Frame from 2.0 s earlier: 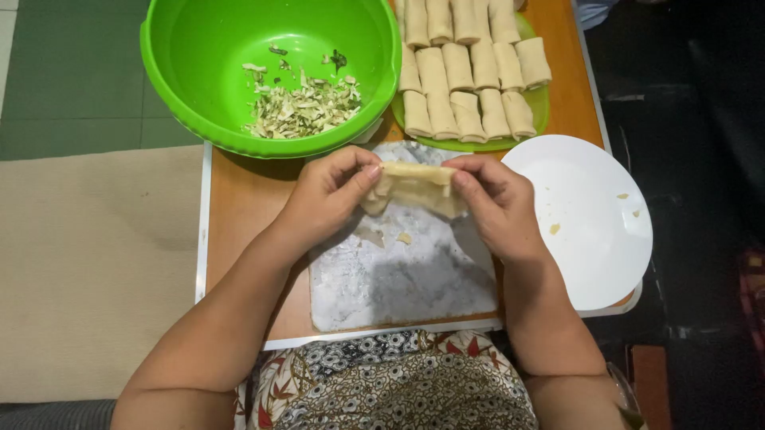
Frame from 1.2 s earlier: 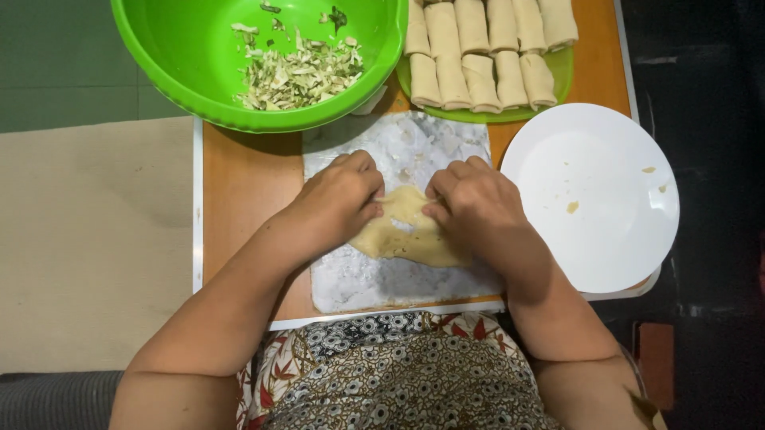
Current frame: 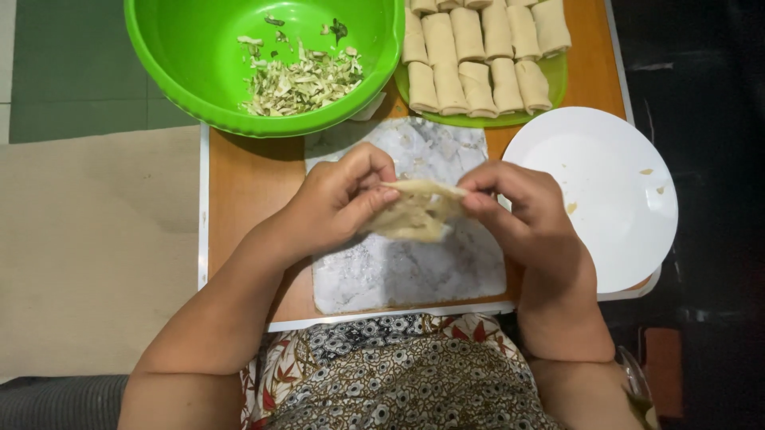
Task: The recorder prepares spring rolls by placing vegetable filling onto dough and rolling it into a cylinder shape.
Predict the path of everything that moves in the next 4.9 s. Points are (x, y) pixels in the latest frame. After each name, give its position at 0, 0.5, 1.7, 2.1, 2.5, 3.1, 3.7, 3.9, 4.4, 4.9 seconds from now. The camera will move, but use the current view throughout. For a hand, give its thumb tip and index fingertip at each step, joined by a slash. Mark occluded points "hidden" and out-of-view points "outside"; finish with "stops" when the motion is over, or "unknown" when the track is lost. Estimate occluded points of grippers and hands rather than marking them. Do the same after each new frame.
round dough wrapper: (418, 209) (408, 221) (398, 230) (400, 223) (400, 223) (397, 221) (395, 220) (395, 220) (393, 224) (408, 214)
left hand: (395, 196)/(387, 186) (387, 183)/(385, 174) (386, 203)/(394, 195) (371, 175)/(382, 163) (376, 173)/(385, 160) (378, 177)/(385, 169) (385, 195)/(388, 181) (389, 201)/(388, 167) (386, 209)/(390, 167) (385, 191)/(387, 170)
right hand: (464, 203)/(462, 199) (438, 163)/(431, 155) (409, 208)/(413, 193) (416, 178)/(415, 167) (415, 175)/(413, 168) (408, 182)/(407, 178) (406, 201)/(410, 197) (409, 194)/(403, 191) (400, 207)/(399, 203) (463, 173)/(459, 162)

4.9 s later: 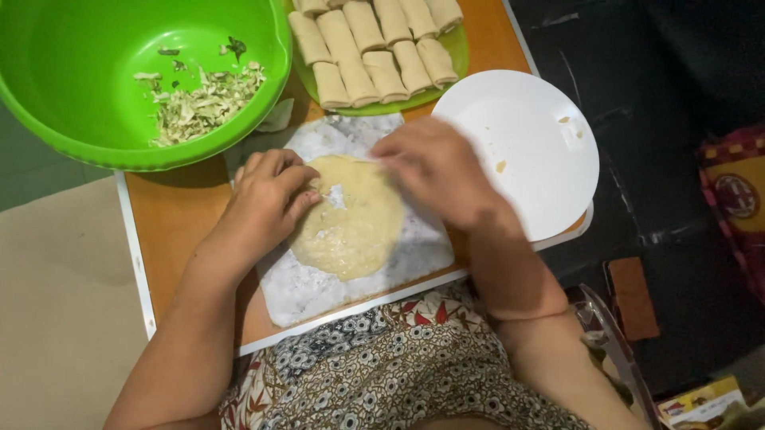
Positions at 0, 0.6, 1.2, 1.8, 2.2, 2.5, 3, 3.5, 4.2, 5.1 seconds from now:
round dough wrapper: (349, 216) (353, 214) (353, 215) (343, 214) (343, 214) (340, 217) (332, 228) (329, 229) (338, 223) (344, 210)
small dough scrap: (563, 119) (563, 119) (554, 117) (496, 160) (492, 161) (489, 162) (307, 212) (297, 207) hidden hidden
left hand: (317, 200)/(314, 179) (323, 205)/(324, 188) (331, 200)/(336, 172) (309, 182)/(310, 148) (303, 180)/(305, 149) (311, 199)/(311, 185) (314, 203)/(310, 198) (310, 199)/(306, 194) (317, 213)/(327, 206) (326, 209)/(325, 198)
right hand: (385, 164)/(378, 155) (577, 139)/(587, 125) (557, 117)/(558, 111) (501, 171)/(505, 160) (499, 163)/(501, 158) (510, 159)/(513, 153) (341, 209)/(339, 200) (331, 200)/(332, 198) (345, 188)/(338, 183) (502, 177)/(489, 150)

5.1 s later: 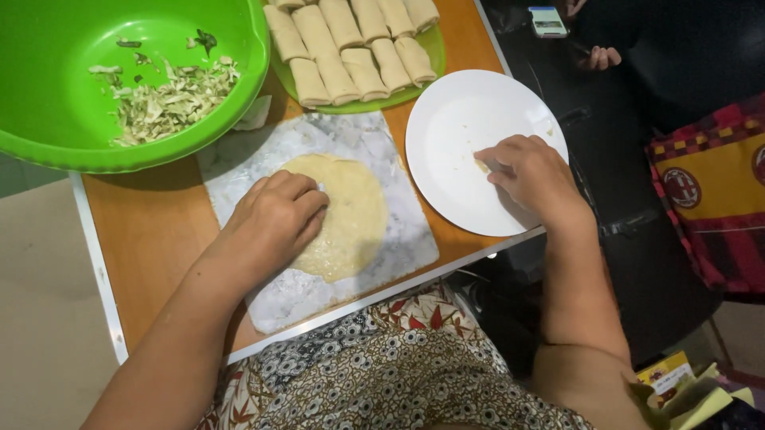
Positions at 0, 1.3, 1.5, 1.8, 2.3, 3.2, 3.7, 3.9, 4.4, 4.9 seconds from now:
round dough wrapper: (341, 217) (340, 225) (340, 223) (327, 229) (315, 241) (311, 241) (315, 239) (316, 238) (323, 237) (324, 237)
small dough scrap: (483, 166) (468, 134) (466, 131) (349, 184) (315, 207) (312, 213) (315, 210) (315, 212) hidden hidden
left hand: (323, 216)/(322, 206) (325, 216)/(314, 209) (316, 215)/(312, 206) (303, 207)/(304, 200) (287, 210)/(297, 200) (290, 213)/(293, 210) (296, 215)/(296, 215) (306, 220)/(299, 218) (316, 216)/(303, 211) (315, 217)/(305, 211)
right hand: (492, 181)/(479, 154) (468, 138)/(473, 134) (468, 132)/(472, 128) (356, 191)/(358, 183) (321, 206)/(324, 203) (323, 210)/(327, 208) (325, 210)/(325, 206) (324, 210)/(325, 207) (333, 208)/(322, 208) (332, 203)/(324, 200)

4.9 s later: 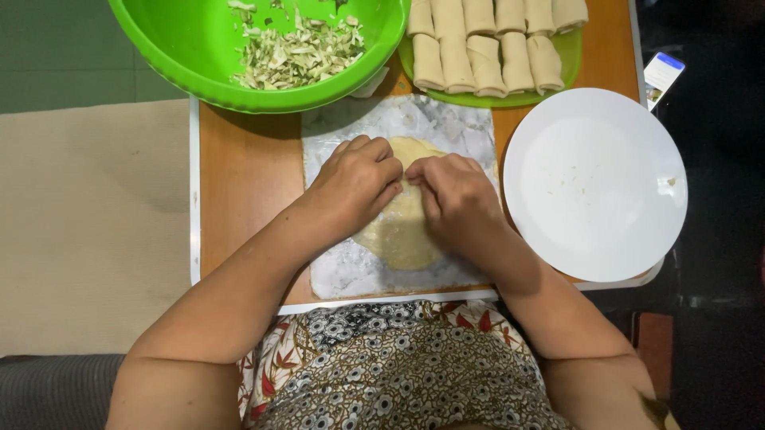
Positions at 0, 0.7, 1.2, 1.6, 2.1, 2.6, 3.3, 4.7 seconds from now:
round dough wrapper: (404, 209) (409, 209) (409, 207) (410, 206) (401, 208) (389, 213) stops
left hand: (398, 188)/(391, 180) (402, 184)/(400, 173) (406, 175)/(400, 168) (392, 172)/(400, 166) (396, 152)/(398, 132) (386, 140)/(381, 117) (394, 125)/(390, 111) (394, 120)/(392, 75)
right hand: (421, 178)/(415, 174) (418, 180)/(418, 169) (427, 170)/(423, 163) (435, 171)/(425, 162) (424, 181)/(414, 177) (387, 131)/(387, 119) (318, 82)/(280, 66) (316, 3)/outside

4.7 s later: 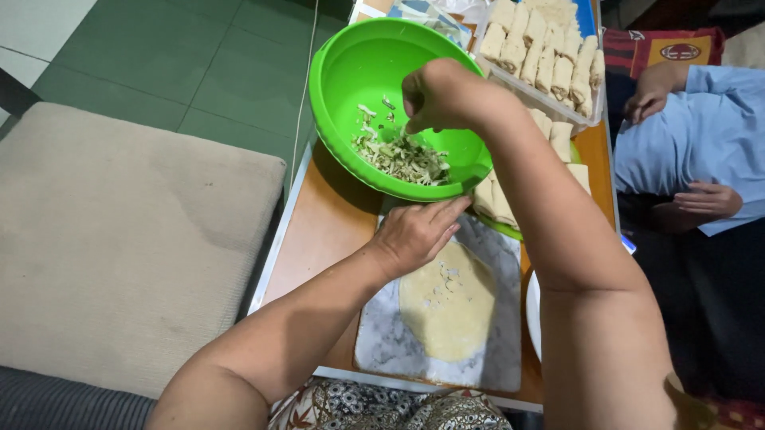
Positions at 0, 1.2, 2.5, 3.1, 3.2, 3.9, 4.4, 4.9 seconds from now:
pinch of shredded vegetable filling: hidden hidden hidden hidden hidden (431, 136) (416, 158) (428, 134)
left hand: (455, 228)/(468, 197) (454, 237)/(459, 216) (460, 232)/(475, 198) stops
right hand: (416, 131)/(416, 115) (342, 135)/(340, 124) (442, 132)/(442, 124) (432, 182)/(418, 159) (431, 172)/(421, 157) (433, 140)/(428, 134) (422, 177)/(414, 157) (430, 135)/(428, 132)

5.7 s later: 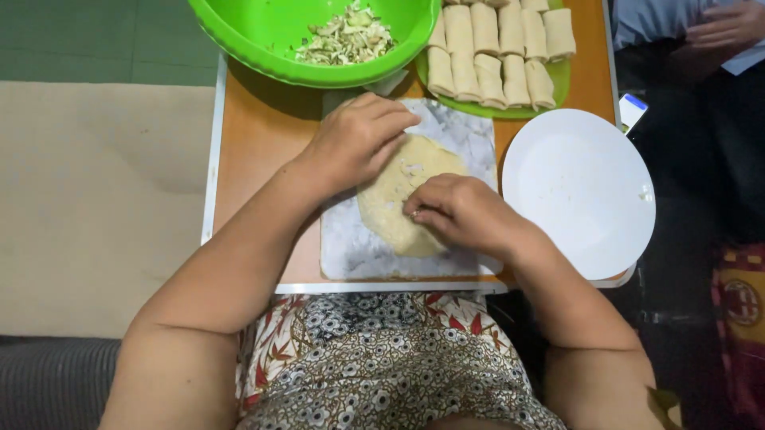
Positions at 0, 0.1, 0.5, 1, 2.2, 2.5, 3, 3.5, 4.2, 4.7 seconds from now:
left hand: (403, 138)/(413, 118) (401, 145)/(412, 129) (394, 171)/(402, 159) (393, 249)/(404, 204) (401, 238)/(404, 207) (407, 254)/(417, 205) (402, 231)/(401, 210) (394, 224)/(399, 211) (393, 220)/(391, 209) (396, 211)/(397, 207)
right hand: (417, 219)/(410, 210) (413, 224)/(409, 215) (416, 232)/(403, 217) (437, 224)/(423, 200) (435, 216)/(416, 202) (436, 214)/(435, 210) (430, 226)/(423, 208) (429, 220)/(425, 211) (423, 226)/(427, 221) (420, 230)/(425, 222)

